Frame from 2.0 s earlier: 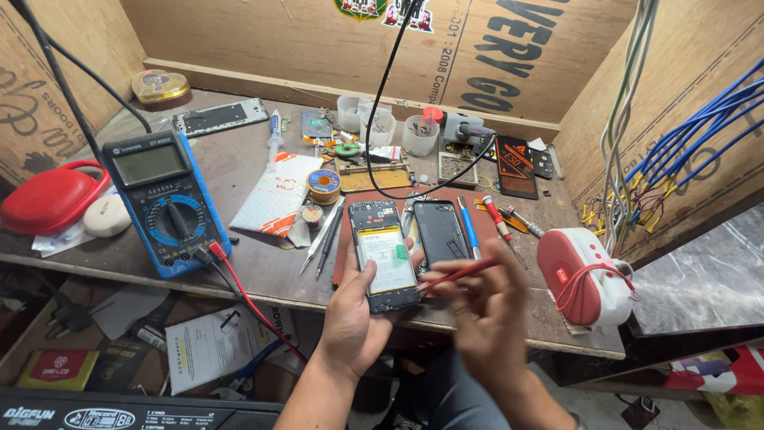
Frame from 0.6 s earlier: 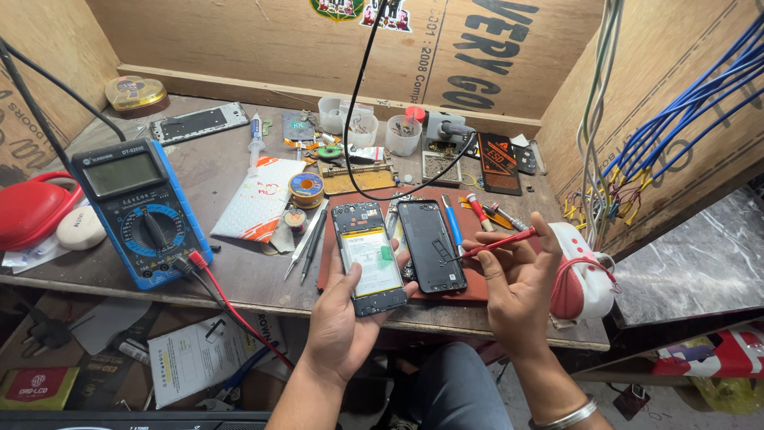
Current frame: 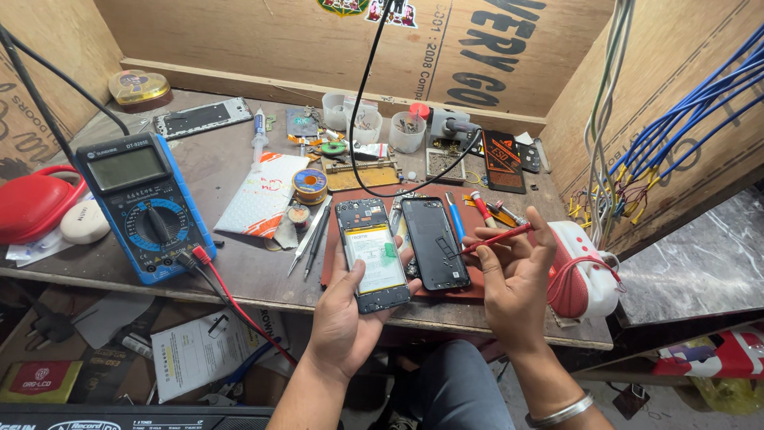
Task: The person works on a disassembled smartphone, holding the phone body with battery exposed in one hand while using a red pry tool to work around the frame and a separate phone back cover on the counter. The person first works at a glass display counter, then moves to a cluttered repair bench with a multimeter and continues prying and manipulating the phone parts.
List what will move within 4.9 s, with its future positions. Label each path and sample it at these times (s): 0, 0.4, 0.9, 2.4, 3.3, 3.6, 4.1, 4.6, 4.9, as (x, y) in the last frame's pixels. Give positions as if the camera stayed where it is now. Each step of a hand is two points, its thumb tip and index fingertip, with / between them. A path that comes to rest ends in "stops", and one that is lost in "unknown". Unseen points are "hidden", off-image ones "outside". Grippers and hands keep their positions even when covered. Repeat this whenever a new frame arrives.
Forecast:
slim red screwdriver tool: (494, 239) (487, 236) (489, 237) (440, 273) (422, 280) (420, 283) (422, 286) (413, 295) (457, 262)
right hand: (483, 250)/(527, 209) (476, 249)/(514, 208) (478, 247)/(519, 206) (431, 289)/(467, 238) (431, 286)/(440, 266) (432, 285)/(438, 264) (422, 293)/(441, 265) (423, 281)/(441, 268) (440, 278)/(483, 232)

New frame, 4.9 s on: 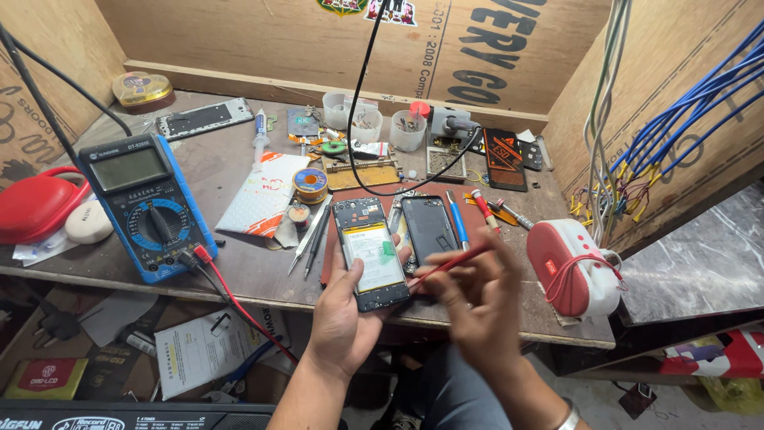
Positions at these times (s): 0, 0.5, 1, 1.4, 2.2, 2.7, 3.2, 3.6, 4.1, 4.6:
slim red screwdriver tool: (455, 262) (500, 248) (499, 246) (489, 249) (416, 276) (414, 278) (387, 270) (379, 278) (378, 274) (377, 282)
right hand: (437, 278)/(481, 231) (489, 260)/(534, 222) (487, 258)/(529, 218) (475, 263)/(526, 223) (404, 290)/(440, 252) (401, 292)/(436, 253) (386, 282)/(392, 249) (390, 268)/(395, 248) (390, 267)/(393, 247) (377, 270)/(390, 247)

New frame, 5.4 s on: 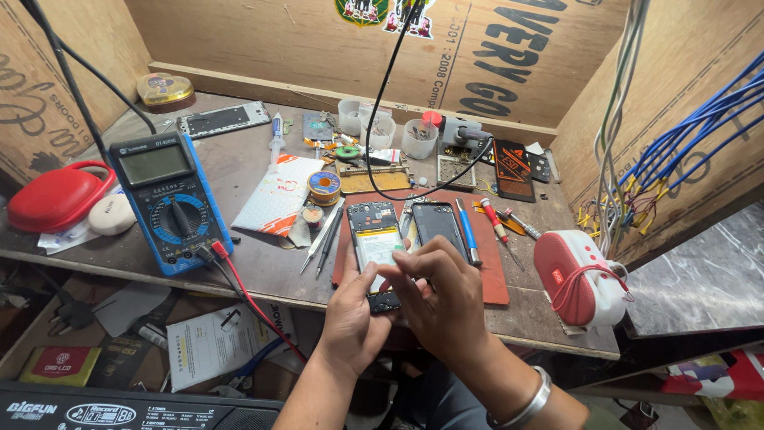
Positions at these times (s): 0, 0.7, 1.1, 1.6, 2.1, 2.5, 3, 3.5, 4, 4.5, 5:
slim red screwdriver tool: (387, 284) (469, 257) (505, 250) (502, 250) (490, 253) (447, 266) (423, 272) (427, 278) (424, 280) (416, 285) (403, 289)
left hand: (371, 261)/(374, 229) (371, 262)/(375, 227) (372, 261)/(373, 225) (372, 261)/(374, 224) (371, 261)/(375, 226) (370, 260)/(376, 225) (368, 258)/(379, 225) (368, 258)/(378, 225) (368, 259)/(377, 225) (374, 261)/(360, 222) (375, 264)/(364, 224)
right hand: (383, 268)/(398, 252) (456, 272)/(504, 228) (492, 259)/(536, 220) (490, 259)/(531, 221) (480, 263)/(529, 221) (437, 279)/(482, 232) (412, 287)/(452, 238) (417, 294)/(454, 244) (414, 296)/(449, 247) (400, 307)/(441, 255) (391, 305)/(417, 257)

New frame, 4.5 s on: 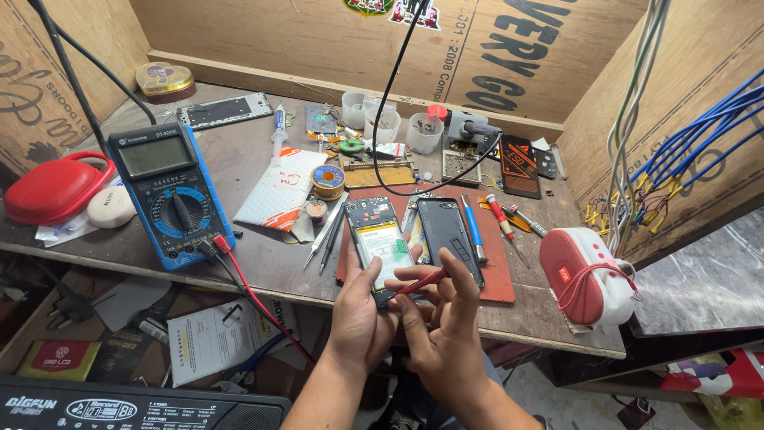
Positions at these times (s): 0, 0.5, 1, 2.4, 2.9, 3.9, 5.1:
slim red screwdriver tool: (419, 283) (405, 287) (420, 265) (427, 274) (428, 273) (420, 272) (412, 270)
left hand: (376, 258)/(362, 217) (377, 261)/(365, 220) (375, 298)/(365, 218) (373, 289)/(361, 218) (374, 290)/(361, 219) (374, 275)/(359, 220) (375, 276)/(362, 218)
right hand: (402, 305)/(445, 252) (393, 303)/(421, 254) (407, 289)/(447, 225) (410, 294)/(461, 238) (412, 292)/(460, 238) (404, 282)/(419, 254) (398, 288)/(414, 245)

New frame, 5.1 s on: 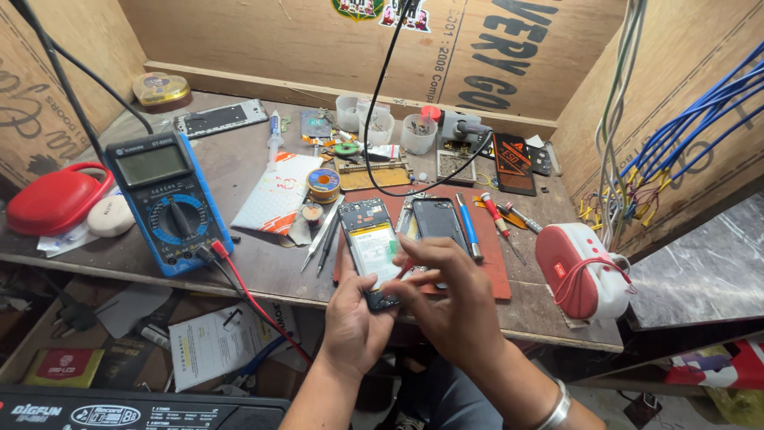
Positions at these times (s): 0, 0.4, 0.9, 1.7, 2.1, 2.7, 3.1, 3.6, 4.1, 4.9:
slim red screwdriver tool: (405, 270) (511, 250) (503, 249) (488, 259) (439, 280) (436, 279) (434, 279) (429, 278) (416, 274) (408, 279)
right hand: (392, 288)/(405, 245) (496, 259)/(548, 220) (489, 261)/(531, 223) (472, 273)/(521, 232) (429, 296)/(472, 247) unknown

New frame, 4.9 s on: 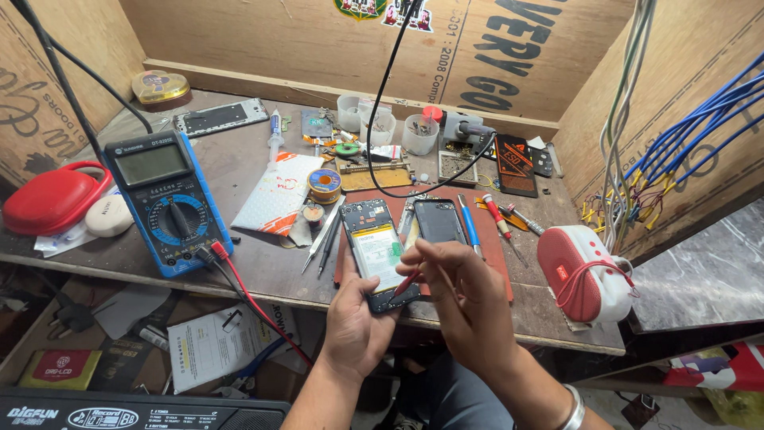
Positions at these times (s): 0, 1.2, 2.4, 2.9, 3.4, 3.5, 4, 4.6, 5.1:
slim red screwdriver tool: (407, 282) (516, 256) (491, 257) (418, 268) (413, 268) (412, 269) (403, 275) (399, 274) (385, 283)
left hand: (373, 278)/(359, 221) (375, 281)/(360, 220) (376, 280)/(359, 220) (374, 281)/(357, 220) (373, 279)/(359, 220) (374, 278)/(358, 220) (376, 279)/(357, 221) (363, 262)/(356, 220) (339, 254)/(371, 227)
right hand: (425, 275)/(422, 254) (508, 266)/(556, 222) (484, 270)/(525, 223) (411, 287)/(444, 234) (408, 286)/(437, 234) (406, 287)/(435, 235) (399, 292)/(416, 245) (381, 285)/(394, 251) (385, 266)/(398, 245)

